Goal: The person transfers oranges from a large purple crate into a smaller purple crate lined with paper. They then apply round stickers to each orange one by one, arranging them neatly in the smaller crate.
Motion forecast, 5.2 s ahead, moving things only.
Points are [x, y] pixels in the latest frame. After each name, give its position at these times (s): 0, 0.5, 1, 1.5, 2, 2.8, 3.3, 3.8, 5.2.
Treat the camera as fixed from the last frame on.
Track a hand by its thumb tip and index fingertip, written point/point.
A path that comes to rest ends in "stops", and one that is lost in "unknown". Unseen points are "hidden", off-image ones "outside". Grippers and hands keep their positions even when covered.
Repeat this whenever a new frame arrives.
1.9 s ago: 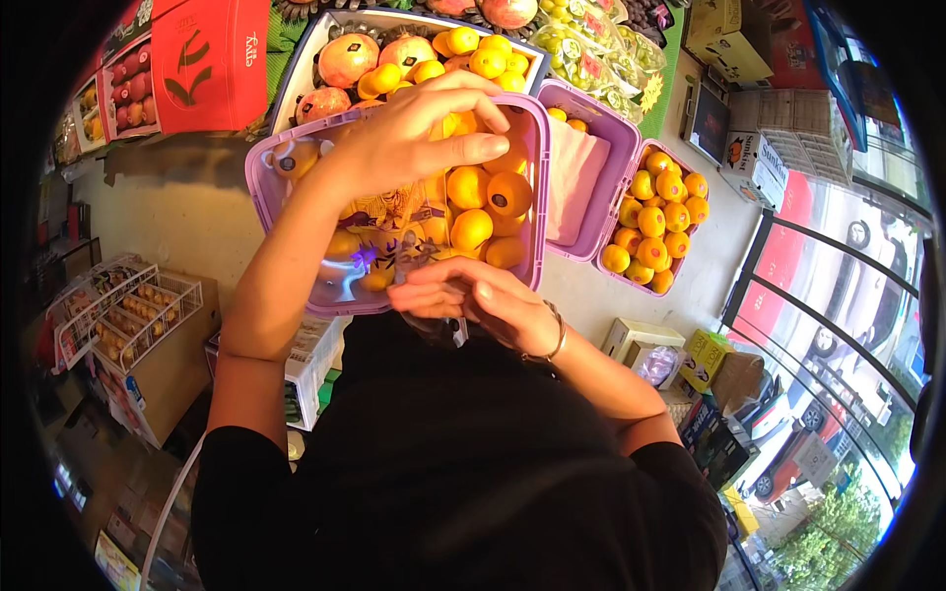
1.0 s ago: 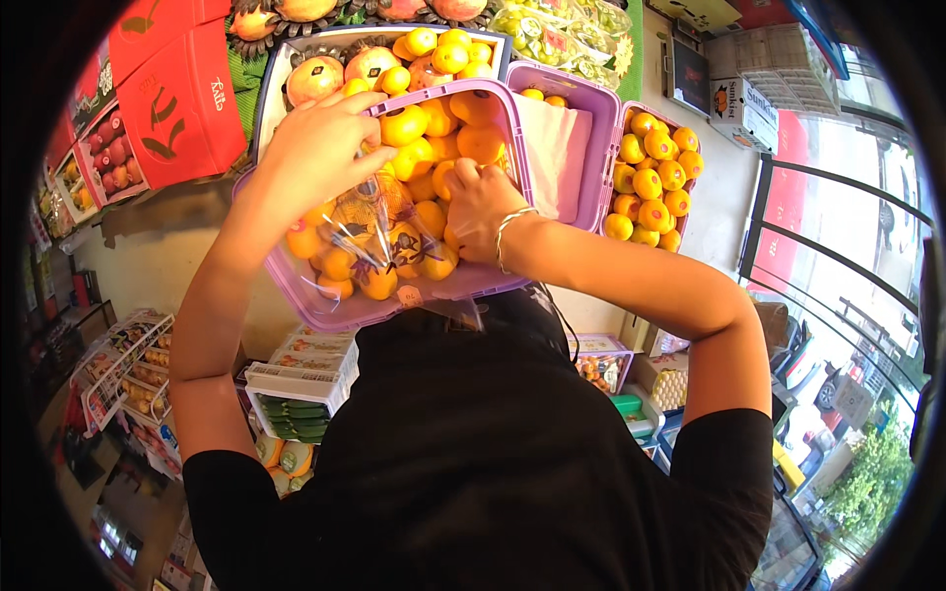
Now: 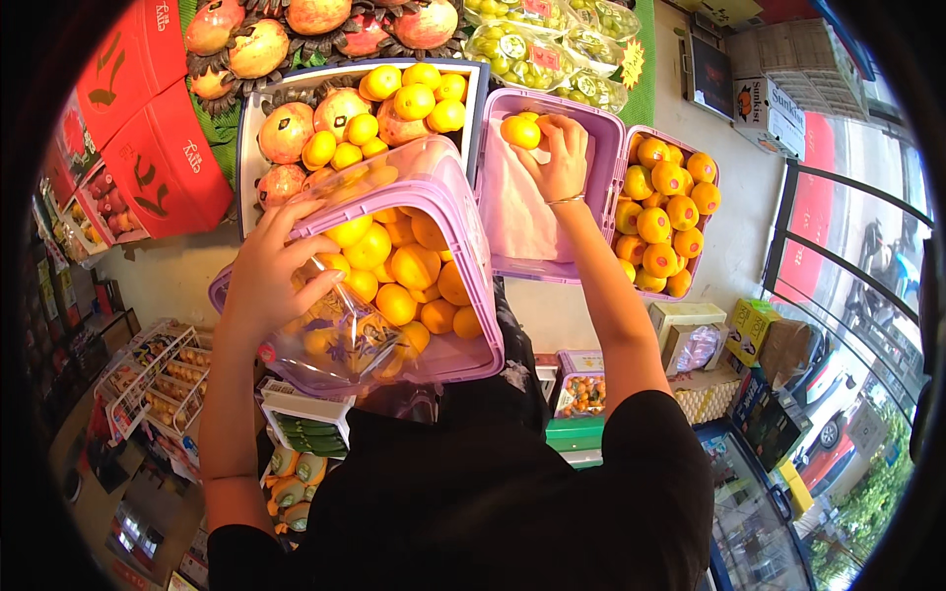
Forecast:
large purple plastic crate: [370, 273] [372, 270] [372, 273] [345, 295] [336, 305] [382, 271] [386, 262] [357, 289] [355, 303]
clear printed plastic film cover: [343, 337] [350, 339] [349, 340] [332, 339] [318, 341] [328, 326] [336, 327] [342, 338] [343, 316]
orange: [520, 131] [568, 132] [566, 129] stops
left hand: [329, 275]/[323, 247] [327, 291]/[324, 262] [331, 287]/[323, 264] [316, 275]/[310, 250] [300, 275]/[309, 253] [293, 274]/[299, 251] [294, 268]/[303, 249] [299, 257]/[306, 245] [287, 221]/[312, 223]
right hand: [517, 146]/[540, 123] [561, 141]/[583, 132] [550, 129]/[564, 120] [405, 288]/[389, 263] [357, 285]/[341, 249] [569, 162]/[598, 161] [594, 134]/[589, 139] [601, 140]/[589, 130] [372, 331]/[350, 305]

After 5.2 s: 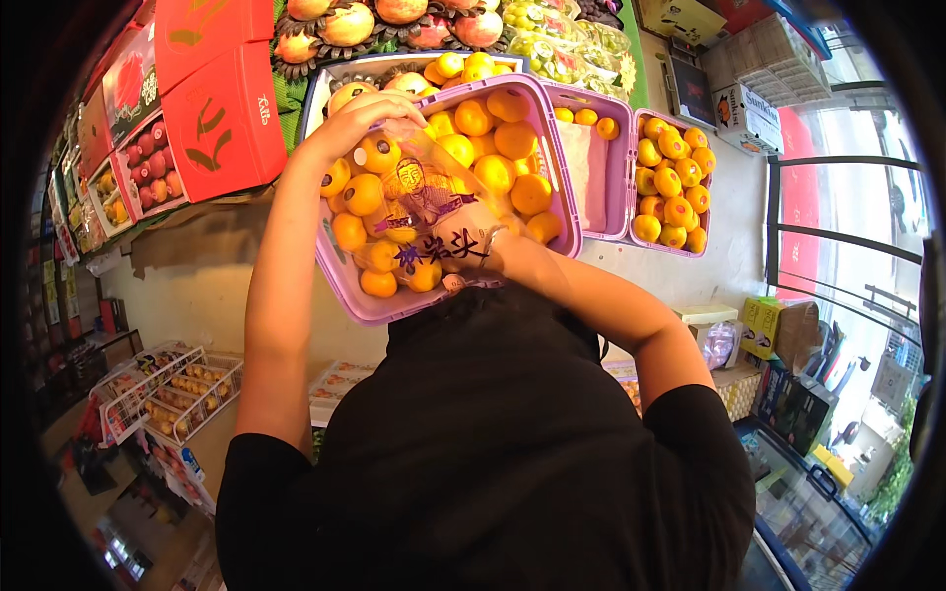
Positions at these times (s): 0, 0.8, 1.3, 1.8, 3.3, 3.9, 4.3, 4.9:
large purple plastic crate: [440, 199] [438, 203] [419, 216] [424, 218] [444, 194] [438, 194] [432, 206] [432, 206]
clear printed plastic film cover: [426, 214] [435, 213] [421, 210] [425, 200] [424, 215] [428, 221] [427, 208] [472, 194]
orange with black sticker: hidden [533, 189] [546, 123] [530, 137] hidden hidden [551, 135] [551, 135]
orange with black sticker: hidden hidden hidden [540, 149] hidden hidden [556, 160] [556, 160]
orange with black sticker: hidden hidden hidden hidden hidden [590, 168] [594, 164] [565, 141]
left hand: [400, 110]/[415, 124] [395, 108]/[405, 121] [375, 100]/[389, 128] [385, 104]/[378, 147] [400, 67]/[422, 94] [410, 101]/[389, 137] [485, 222]/[514, 209] [530, 249]/[532, 218]
right hand: [440, 254]/[422, 226] [552, 212]/[563, 158] [544, 128]/[562, 117] [527, 156]/[549, 132] [504, 253]/[498, 225] [614, 153]/[571, 154] [591, 151]/[585, 169] [559, 141]/[572, 145]

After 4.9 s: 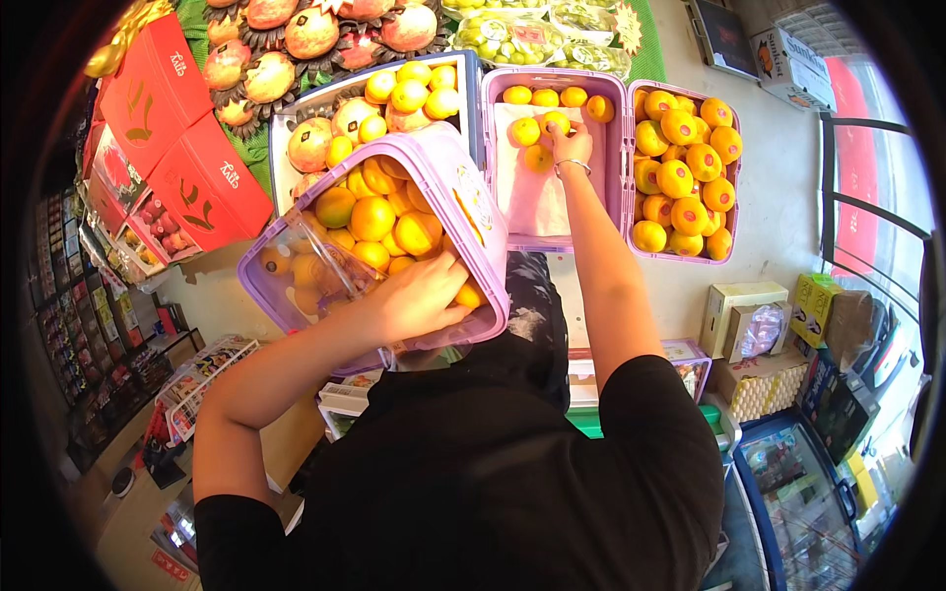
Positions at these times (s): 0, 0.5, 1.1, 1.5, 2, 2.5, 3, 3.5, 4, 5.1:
orange with black sticker: [525, 131] [525, 131] [525, 131] [525, 131] [520, 131] [513, 117] [513, 116] hidden hidden [507, 112]
orange with black sticker: [537, 157] [537, 157] [537, 157] [537, 157] [537, 157] [537, 157] [536, 156] [587, 143] [595, 128] [593, 127]
orange with black sticker: [554, 126] [535, 119] [542, 116] [548, 113] [543, 116] [543, 116] [543, 116] [546, 112] [545, 116] [537, 114]
orange with black sticker: [464, 293] [453, 258] [557, 122] [582, 126] [568, 115] stops
left hand: [466, 308]/[471, 267] [418, 302]/[461, 250] [537, 128]/[550, 113] [524, 131]/[527, 115] [507, 142]/[509, 119] [494, 123]/[514, 104] [496, 126]/[519, 102] [540, 123]/[553, 98] [535, 125]/[574, 110] [451, 57]/[465, 37]
right hand: [551, 123]/[569, 125] [535, 119]/[549, 123] [557, 134]/[569, 119] [570, 133]/[581, 131] [557, 120]/[569, 126] [564, 129]/[573, 128] [536, 161]/[554, 155] [567, 152]/[584, 152] [594, 134]/[585, 140] [604, 151]/[584, 152]

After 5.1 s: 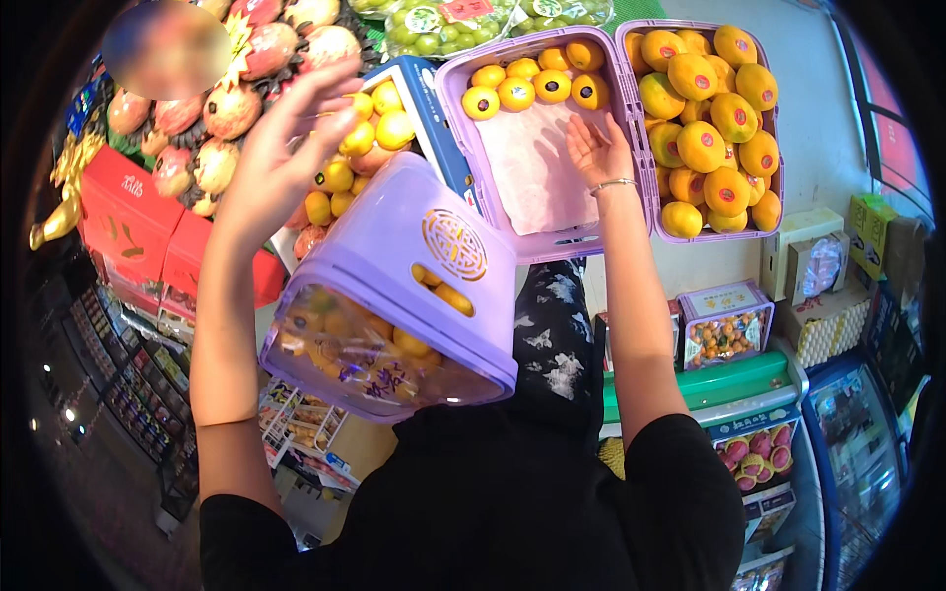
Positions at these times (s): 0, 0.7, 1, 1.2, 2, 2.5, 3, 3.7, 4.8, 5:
large purple plastic crate: [396, 295] [388, 315] [385, 326] [388, 321] [351, 370] [351, 370] [362, 356] [379, 320] [371, 326] [364, 330]
clear printed plastic film cover: [370, 355] [370, 355] [354, 385] [345, 407] [383, 430] [414, 433] [413, 439] [413, 439] hidden hidden
orange with black sticker: hidden [303, 321] [303, 321] [303, 321] [303, 321] [303, 321] [310, 290] [547, 125] [543, 114] [543, 114]
orange with black sticker: hidden [320, 349] [320, 349] [320, 349] [320, 349] [320, 349] [329, 317] [522, 139] [519, 136] [512, 121]
left hand: [344, 117]/[356, 73] [291, 376]/[266, 363] [340, 393]/[305, 382] [321, 389]/[297, 374] [343, 432]/[341, 411] [389, 417]/[373, 401] [388, 384]/[356, 368] [366, 380]/[343, 368] [383, 393]/[348, 374] [390, 398]/[345, 381]
right hand: [609, 115]/[587, 119] [444, 379]/[426, 333] [418, 433]/[396, 406] [400, 460]/[375, 436] [397, 470]/[374, 436] [376, 426]/[372, 412] [346, 332]/[321, 302] [515, 160]/[539, 120] [522, 143]/[537, 138] [521, 123]/[520, 132]

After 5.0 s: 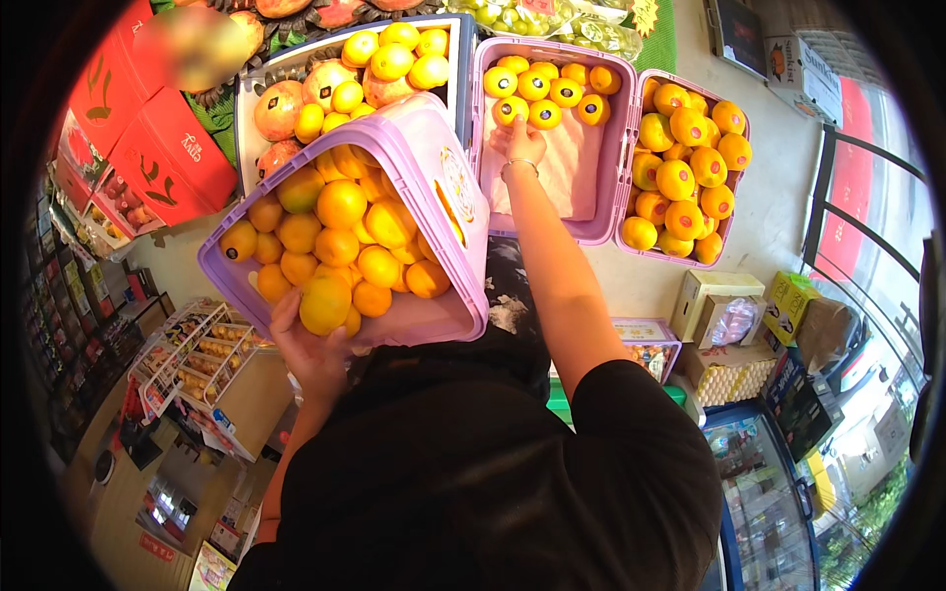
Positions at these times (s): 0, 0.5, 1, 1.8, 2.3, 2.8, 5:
orange with black sticker: [325, 303] [334, 290] [396, 296] [581, 126] [567, 136] [578, 126] [577, 130]
orange with black sticker: hidden hidden hidden [340, 317] [340, 316] [310, 317] [279, 305]
left hand: [337, 324]/[293, 295] [349, 316]/[308, 281] [382, 323]/[340, 296] [338, 312]/[334, 294] [343, 311]/[338, 292] [330, 306]/[311, 276] [240, 322]/[294, 294]
right hand: [520, 115]/[513, 122] [529, 119]/[521, 127] [418, 322]/[415, 242] [563, 126]/[599, 124] [556, 137]/[583, 132] [568, 123]/[595, 126] [389, 235]/[428, 200]

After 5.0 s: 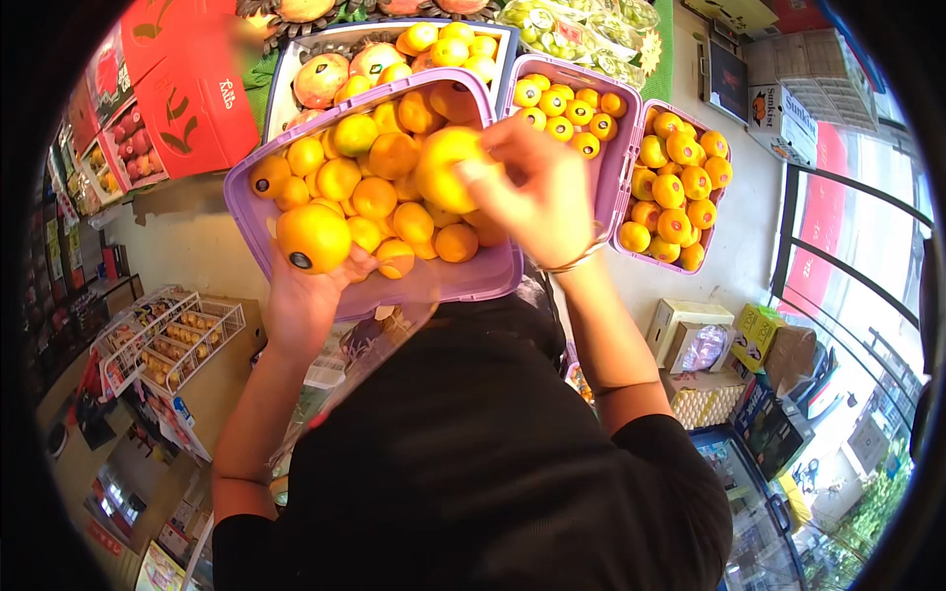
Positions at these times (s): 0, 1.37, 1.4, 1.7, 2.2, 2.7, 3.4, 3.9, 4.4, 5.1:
clear printed plastic film cover: [370, 343] [370, 343] [370, 343] [422, 376] [419, 358] [342, 355] hidden hidden [362, 364] [341, 352]
orange with black sticker: [452, 168] [538, 146] [538, 146] [538, 146] [538, 146] [538, 146] [538, 146] [538, 146] [538, 146] hidden
orange with black sticker: [313, 238] [463, 194] [474, 204] [575, 161] [559, 156] stops
orange with black sticker: [269, 177] [269, 177] [269, 177] [269, 177] [269, 177] [269, 177] [288, 178] [596, 180] [586, 172] [523, 185]
left hand: [271, 243]/[336, 225] [433, 175]/[458, 186] [440, 178]/[461, 186] [498, 326]/[529, 282] [452, 376]/[486, 314] [306, 222]/[279, 193] [323, 200]/[280, 159] [415, 275]/[412, 221] [383, 375]/[396, 328] [310, 349]/[313, 332]
right hand: [471, 161]/[498, 148] [493, 220]/[497, 154] [493, 227]/[498, 160] [574, 164]/[572, 164] [560, 152]/[572, 157] [572, 159]/[583, 165] [539, 146]/[555, 114] [614, 178]/[597, 179] [593, 174]/[584, 173] [452, 241]/[443, 194]

